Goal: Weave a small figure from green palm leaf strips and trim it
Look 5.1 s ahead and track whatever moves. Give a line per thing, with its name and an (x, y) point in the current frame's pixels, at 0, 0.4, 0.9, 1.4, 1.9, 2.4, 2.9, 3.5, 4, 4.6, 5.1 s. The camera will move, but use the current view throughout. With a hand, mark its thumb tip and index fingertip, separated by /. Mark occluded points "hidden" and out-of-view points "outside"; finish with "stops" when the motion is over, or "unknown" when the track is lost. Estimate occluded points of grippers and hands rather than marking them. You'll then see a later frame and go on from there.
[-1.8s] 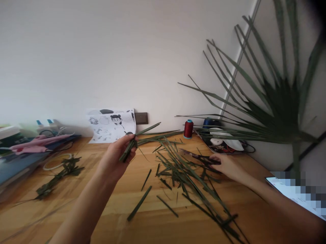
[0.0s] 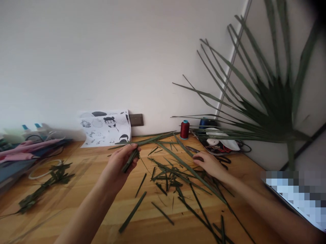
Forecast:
woven palm leaf figure: (132, 156) (146, 164) (164, 171) (170, 176) (168, 178) (171, 176) (170, 177) (170, 178) (170, 177) (173, 177) (173, 178)
left hand: (138, 147)/(137, 148) (154, 153)/(152, 155) (169, 166)/(167, 164) (176, 173)/(174, 173) (173, 169)/(172, 169) (174, 169)/(171, 169) (172, 169)/(170, 168) (171, 170)/(170, 169) (170, 174)/(168, 173) (172, 175)/(169, 176) (172, 176)/(169, 177)
right hand: (192, 160)/(192, 158) (179, 150)/(180, 149) (184, 157)/(181, 161) (179, 169)/(178, 175) (188, 162)/(178, 159) (180, 171)/(176, 173) (180, 172)/(173, 172) (180, 172)/(174, 174) (179, 174)/(174, 180) (178, 176)/(175, 184) (177, 176)/(176, 186)

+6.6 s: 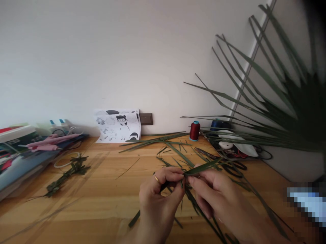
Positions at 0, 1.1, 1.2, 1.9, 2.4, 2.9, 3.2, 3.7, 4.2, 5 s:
woven palm leaf figure: (184, 179) (183, 177) (183, 178) (185, 178) (184, 177) (185, 177) (186, 179) (187, 185) stops
left hand: (181, 182)/(183, 182) (180, 175)/(180, 172) (180, 175)/(180, 172) (179, 181)/(187, 180) (179, 181)/(184, 178) (180, 178)/(184, 175) (186, 178)/(186, 177) (191, 179)/(190, 177) (189, 177)/(189, 169) (193, 182)/(185, 178)
right hand: (189, 176)/(197, 198) (188, 173)/(199, 201) (188, 173)/(200, 201) (190, 181)/(190, 190) (192, 180)/(189, 185) (192, 178)/(189, 181) (195, 167)/(196, 171) (204, 147)/(200, 153) (199, 177)/(199, 187) (194, 168)/(198, 178)

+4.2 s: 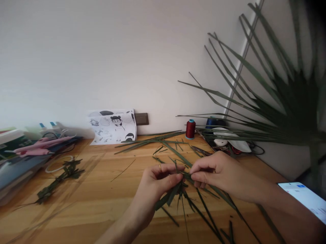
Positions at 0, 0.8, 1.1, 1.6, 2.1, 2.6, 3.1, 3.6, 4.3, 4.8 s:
woven palm leaf figure: (180, 182) (182, 183) (179, 182) (180, 184) (182, 186) (183, 188) (176, 178) (178, 179) (179, 181) (180, 182)
left hand: (183, 175)/(183, 168) (186, 180)/(179, 177) (184, 176)/(179, 175) (186, 178)/(180, 178) (188, 180)/(182, 180) (189, 184)/(184, 183) (180, 171)/(175, 171) (181, 174)/(176, 172) (183, 176)/(178, 174) (185, 177)/(180, 175)
right hand: (192, 175)/(193, 184) (187, 167)/(192, 175) (195, 156)/(198, 165) (188, 161)/(189, 156) (188, 158)/(189, 154) (185, 158)/(185, 156) (188, 163)/(185, 164) (186, 171)/(184, 169) (186, 169)/(182, 161) (186, 169)/(181, 161)

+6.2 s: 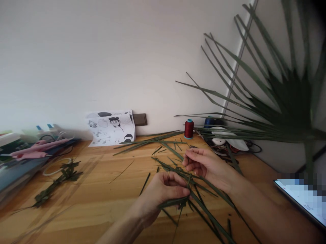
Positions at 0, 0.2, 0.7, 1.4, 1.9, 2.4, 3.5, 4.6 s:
woven palm leaf figure: (186, 193) (187, 193) (187, 189) (185, 184) (178, 180) (163, 171) (167, 170) (169, 171)
left hand: (191, 193)/(187, 189) (195, 205)/(187, 190) (192, 194)/(187, 187) (190, 190)/(187, 178) (184, 179)/(176, 172) (167, 163)/(158, 160) (172, 167)/(161, 161) (170, 167)/(161, 162)
right hand: (185, 152)/(185, 159) (184, 153)/(185, 158) (185, 153)/(184, 157) (180, 162)/(179, 165) (178, 163)/(179, 164) (170, 172)/(174, 180) (172, 174)/(172, 181) (174, 177)/(167, 179)

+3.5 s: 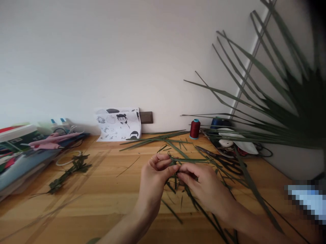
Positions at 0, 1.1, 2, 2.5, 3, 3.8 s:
woven palm leaf figure: (174, 168) (176, 168) (175, 168) (174, 161) (178, 171) (188, 181)
left hand: (179, 166)/(169, 158) (178, 165)/(169, 159) (178, 165)/(170, 159) (178, 164)/(170, 159) (182, 169)/(183, 168) (193, 180)/(194, 179)
right hand: (179, 172)/(179, 179) (181, 175)/(174, 177) (182, 173)/(175, 177) (193, 157)/(188, 155) (227, 163)/(224, 166) (199, 182)/(192, 186)

